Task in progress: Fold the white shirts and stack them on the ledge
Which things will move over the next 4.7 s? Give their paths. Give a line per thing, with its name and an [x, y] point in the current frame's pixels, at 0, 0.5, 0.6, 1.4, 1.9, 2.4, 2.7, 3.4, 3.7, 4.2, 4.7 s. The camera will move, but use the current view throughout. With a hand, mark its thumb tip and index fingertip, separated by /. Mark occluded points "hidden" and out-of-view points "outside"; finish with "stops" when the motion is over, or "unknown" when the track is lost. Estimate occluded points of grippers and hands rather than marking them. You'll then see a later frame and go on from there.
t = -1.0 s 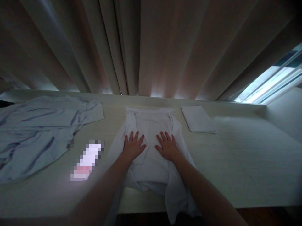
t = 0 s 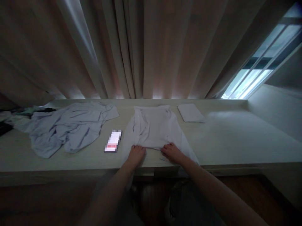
white long-sleeved shirt: [153, 132] [155, 137] [155, 140] [154, 139] [155, 145] [155, 143] [154, 140] [154, 141] [153, 141] [153, 142] [151, 143]
left hand: [143, 153]/[144, 152] [113, 146]/[116, 146] [108, 147]/[112, 147] [149, 166]/[150, 165] [156, 175]/[156, 174] [155, 161]/[154, 152] unknown
right hand: [164, 154]/[163, 153] [197, 139]/[194, 136] [204, 142]/[200, 140] [175, 160]/[173, 159] [175, 164]/[174, 166] [157, 160]/[158, 148] [157, 154]/[158, 144] [161, 154]/[161, 146] [178, 146]/[179, 139] [169, 135]/[168, 136] [161, 147]/[160, 147]

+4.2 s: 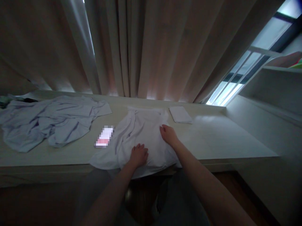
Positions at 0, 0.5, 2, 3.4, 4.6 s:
left hand: [147, 153]/[148, 149] [141, 148]/[137, 144] [136, 151]/[135, 151] [153, 136]/[150, 129] [128, 142]/[128, 138]
right hand: [161, 130]/[160, 132] [154, 142]/[152, 142] [166, 157]/[169, 159] [154, 129]/[156, 123] [127, 129]/[125, 130]

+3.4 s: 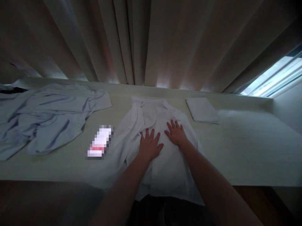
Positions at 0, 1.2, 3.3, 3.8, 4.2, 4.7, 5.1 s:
white long-sleeved shirt: [157, 140] [158, 154] [153, 161] [153, 151] [152, 144] [152, 143] [153, 138]
left hand: [163, 145]/[160, 134] [125, 165]/[126, 156] [124, 186]/[116, 182] [130, 154]/[130, 146] [136, 137]/[135, 133] [138, 121]/[137, 117] [138, 121]/[139, 115]
right hand: [166, 131]/[168, 123] [124, 140]/[122, 140] [165, 188]/[167, 193] [158, 152]/[159, 150] [154, 136]/[155, 138] [163, 123]/[164, 119] [163, 124]/[165, 116]

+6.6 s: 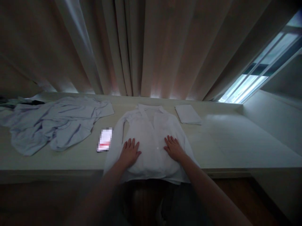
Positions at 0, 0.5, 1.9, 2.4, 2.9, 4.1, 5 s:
left hand: [140, 153]/[139, 144] [139, 166]/[138, 164] [117, 152]/[117, 152] [121, 155]/[119, 150] [118, 155]/[115, 150] [146, 175]/[148, 160] [153, 170]/[154, 158]
right hand: [165, 148]/[165, 140] [170, 165]/[167, 154] [187, 150]/[188, 152] [185, 151]/[186, 150] [193, 153]/[193, 151] [166, 161]/[167, 160] [192, 146]/[193, 144]

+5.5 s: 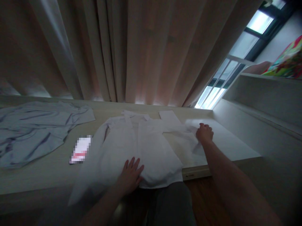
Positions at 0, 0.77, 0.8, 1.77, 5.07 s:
left hand: [141, 179]/[144, 167] [118, 162]/[117, 153] [116, 162]/[114, 153] unknown
right hand: [199, 130]/[199, 126] [130, 155]/[129, 146] [129, 155]/[128, 146] unknown

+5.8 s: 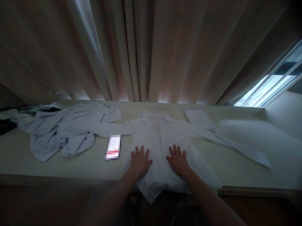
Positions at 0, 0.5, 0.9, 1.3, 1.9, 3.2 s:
left hand: [151, 161]/[148, 150] [152, 155]/[149, 145] [147, 128]/[146, 125] [146, 118]/[147, 118] [157, 125]/[157, 120] [134, 141]/[133, 138]
right hand: [168, 157]/[170, 148] [168, 154]/[170, 145] [168, 131]/[168, 127] [164, 121]/[162, 116] [162, 120]/[161, 116] [159, 139]/[159, 141]

